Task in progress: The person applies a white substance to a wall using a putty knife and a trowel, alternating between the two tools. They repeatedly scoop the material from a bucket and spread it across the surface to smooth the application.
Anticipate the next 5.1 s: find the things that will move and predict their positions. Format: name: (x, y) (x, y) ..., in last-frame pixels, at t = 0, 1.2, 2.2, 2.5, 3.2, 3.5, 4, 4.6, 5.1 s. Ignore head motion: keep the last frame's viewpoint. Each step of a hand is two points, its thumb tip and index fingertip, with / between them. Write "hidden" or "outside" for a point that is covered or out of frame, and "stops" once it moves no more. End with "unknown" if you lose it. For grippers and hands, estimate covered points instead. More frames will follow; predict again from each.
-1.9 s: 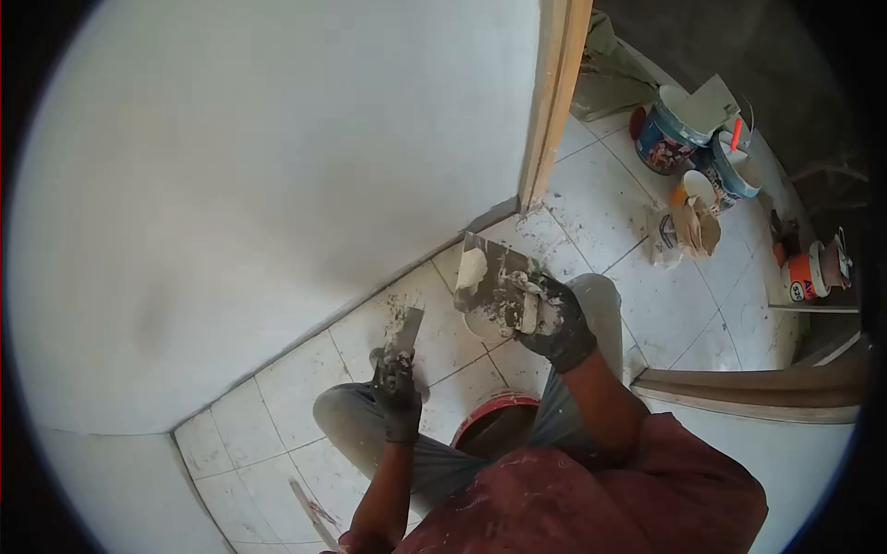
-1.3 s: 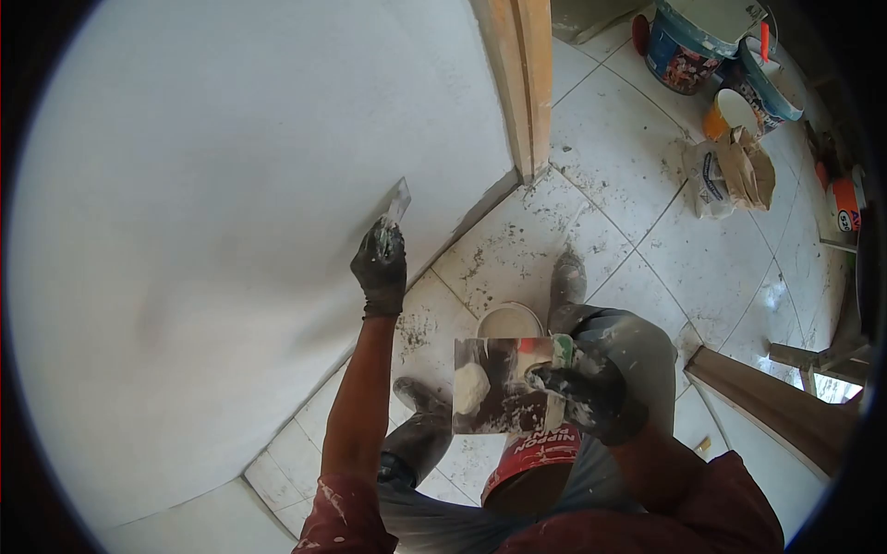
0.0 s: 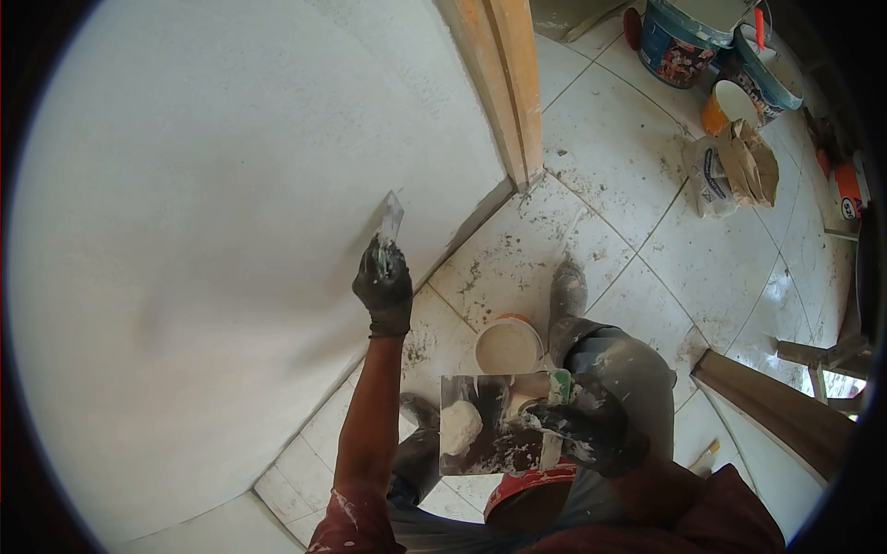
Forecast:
small metal trowel with green handle: (389, 224) (437, 173) (441, 145) (335, 338) (298, 280) (291, 276) (346, 295) (355, 292) (354, 295)
large steel plastering trowel: (499, 422) (508, 413) stops
left hand: (392, 251)/(378, 236) (439, 199)/(426, 178) (441, 175)/(427, 155) (335, 368)/(337, 357) (312, 306)/(295, 289) (293, 300)/(279, 285) (349, 313)/(340, 296) (357, 310)/(349, 291) (359, 313)/(351, 295)
right hand: (542, 425)/(532, 403) (553, 405)/(535, 386) (550, 422)/(546, 399) (548, 428)/(544, 402) (549, 420)/(546, 392) (544, 424)/(537, 402) (547, 425)/(545, 398) (544, 424)/(540, 392) (545, 423)/(542, 389)

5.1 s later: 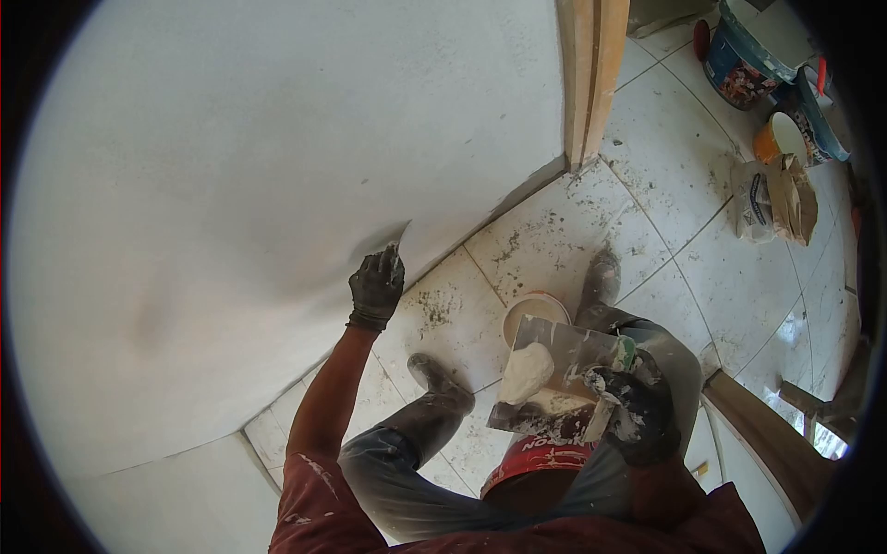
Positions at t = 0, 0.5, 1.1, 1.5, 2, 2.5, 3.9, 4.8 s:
small metal trowel with green handle: (396, 242) (402, 241) (398, 240) (416, 229) (486, 191) (495, 203) (437, 178) (405, 223)
left hand: (398, 263)/(394, 242) (406, 264)/(403, 243) (400, 265)/(398, 245) (418, 252)/(416, 232) (485, 207)/(482, 187) (495, 214)/(491, 207) (432, 208)/(422, 190) (403, 245)/(395, 232)

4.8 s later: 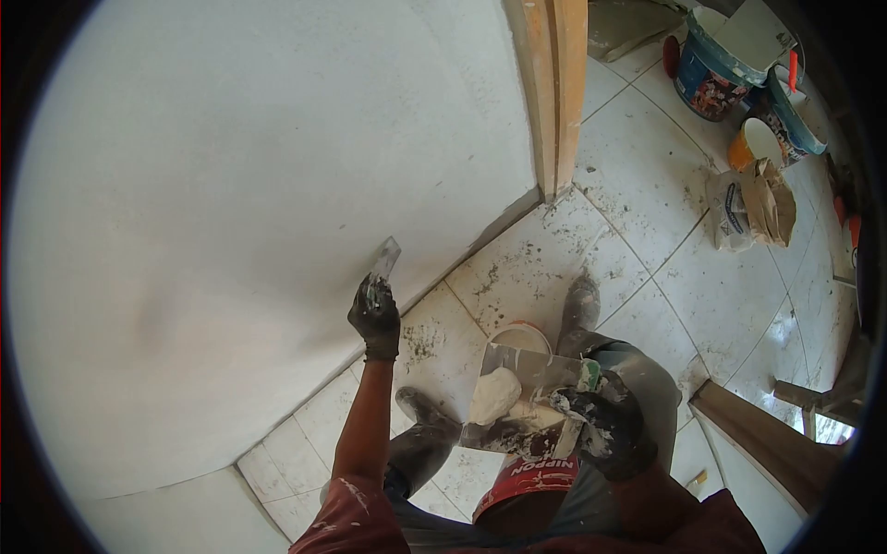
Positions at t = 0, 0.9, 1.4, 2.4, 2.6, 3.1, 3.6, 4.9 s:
small metal trowel with green handle: (383, 263) (390, 219) (206, 364) (118, 237) (129, 289) hidden hidden (401, 393)
large steel plastering trowel: (525, 402) (525, 396) (526, 400) (523, 411) (533, 394) (527, 399) (522, 398) (534, 167)
left hand: (382, 284)/(374, 272) (387, 249)/(379, 238) (210, 380)/(212, 367) (129, 281)/(131, 273) (131, 318)/(142, 299) unknown
right hand: (563, 418)/(558, 392) (563, 412)/(559, 390) (546, 415)/(552, 385) (530, 442)/(549, 410) (544, 419)/(558, 383) (542, 428)/(554, 396) (566, 402)/(549, 377) (535, 175)/(545, 151)

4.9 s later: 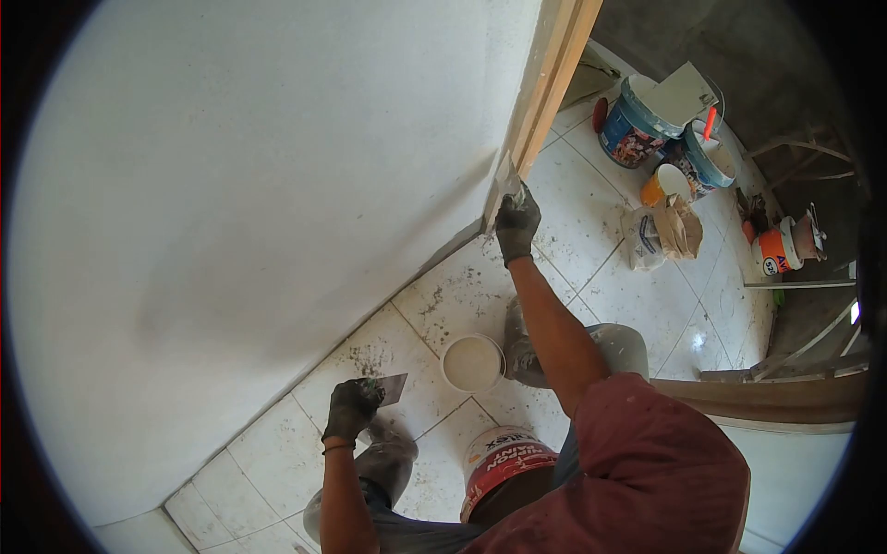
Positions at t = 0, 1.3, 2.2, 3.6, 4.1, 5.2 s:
small metal trowel with green handle: (383, 391) (179, 461) (274, 377) (391, 366) (422, 396) (413, 401)
large steel plastering trowel: (506, 190) (255, 367) (496, 164) (486, 154) (242, 318) (517, 112)
left hand: (381, 392)/(372, 389) (187, 464)/(185, 464) (281, 398)/(270, 385) (387, 374)/(382, 372) (410, 394)/(406, 381) (414, 402)/(396, 394)
right hand: (507, 196)/(515, 179) (248, 381)/(252, 359) (517, 150)/(509, 153) (477, 160)/(483, 138) (241, 343)/(236, 314) (539, 95)/(522, 97)

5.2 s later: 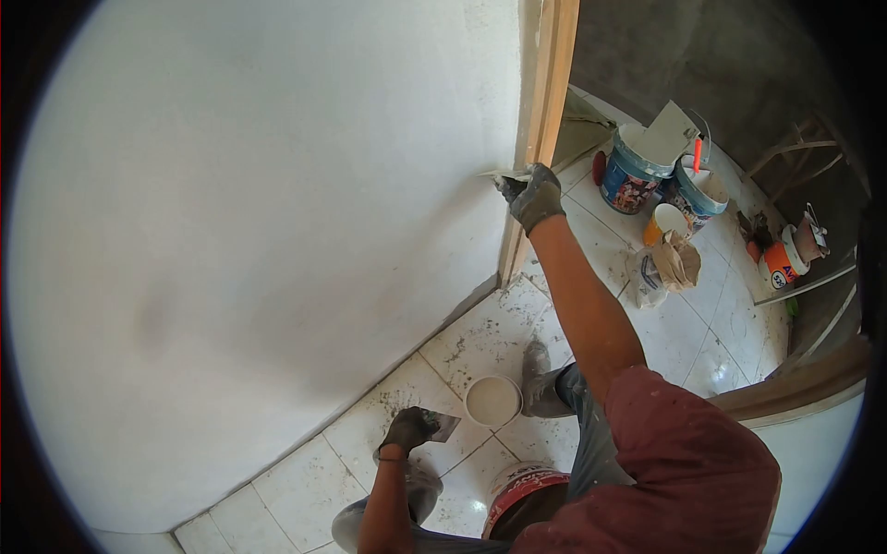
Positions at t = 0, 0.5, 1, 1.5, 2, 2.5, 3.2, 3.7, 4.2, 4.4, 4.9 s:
large steel plastering trowel: (510, 181) (510, 156) (531, 155) (408, 214) (223, 366) (276, 338) (511, 170) (502, 78) (547, 95) (527, 85) (210, 273)
left hand: (439, 425)/(423, 420) (436, 423)/(421, 420) (438, 425)/(421, 419) (436, 422)/(425, 413) (425, 417)/(413, 408) (428, 427)/(416, 415) (435, 426)/(418, 418) (435, 424)/(419, 413) (430, 424)/(413, 415) (431, 422)/(415, 411) (429, 415)/(420, 402)
right hand: (525, 166)/(514, 169) (496, 161)/(512, 146) (525, 164)/(535, 142) (401, 231)/(407, 200) (220, 390)/(220, 356) (294, 324)/(272, 324) (530, 154)/(521, 160) (514, 42)/(514, 51) (537, 104)/(552, 93) (514, 90)/(525, 76) (209, 310)/(196, 273)

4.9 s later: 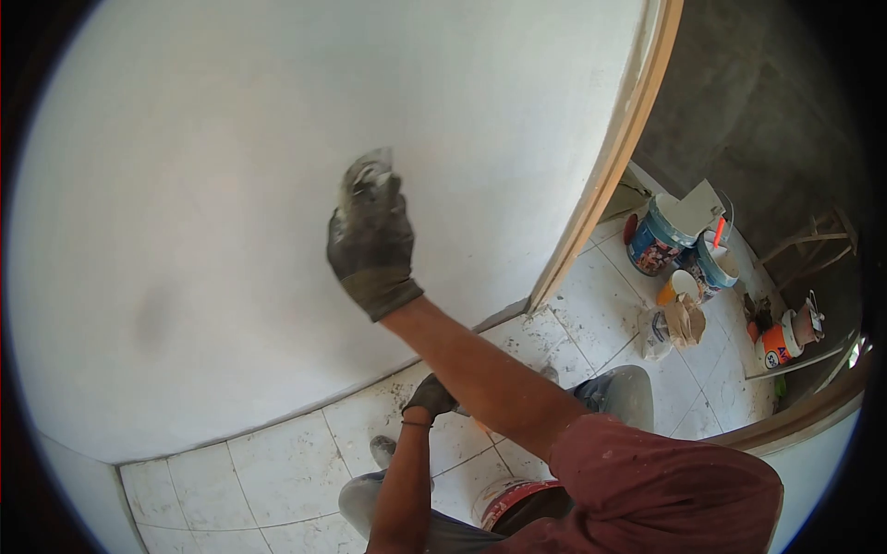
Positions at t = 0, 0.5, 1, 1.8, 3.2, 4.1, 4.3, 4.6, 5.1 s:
large steel plastering trowel: (369, 181) (267, 276) (504, 172) (552, 226) (264, 289) (488, 150) (541, 141) (582, 173) (471, 235)
left hand: (465, 396)/(455, 385) (466, 388)/(454, 375) (468, 407)/(450, 393) (462, 406)/(445, 400) (457, 392)/(448, 373) (466, 401)/(452, 390) stops
right hand: (348, 214)/(353, 176) (276, 315)/(258, 282) (509, 200)/(498, 178) (552, 227)/(552, 218) (267, 321)/(269, 283) (498, 170)/(483, 145) (553, 172)/(537, 151) (587, 191)/(574, 173) (465, 240)/(474, 216)

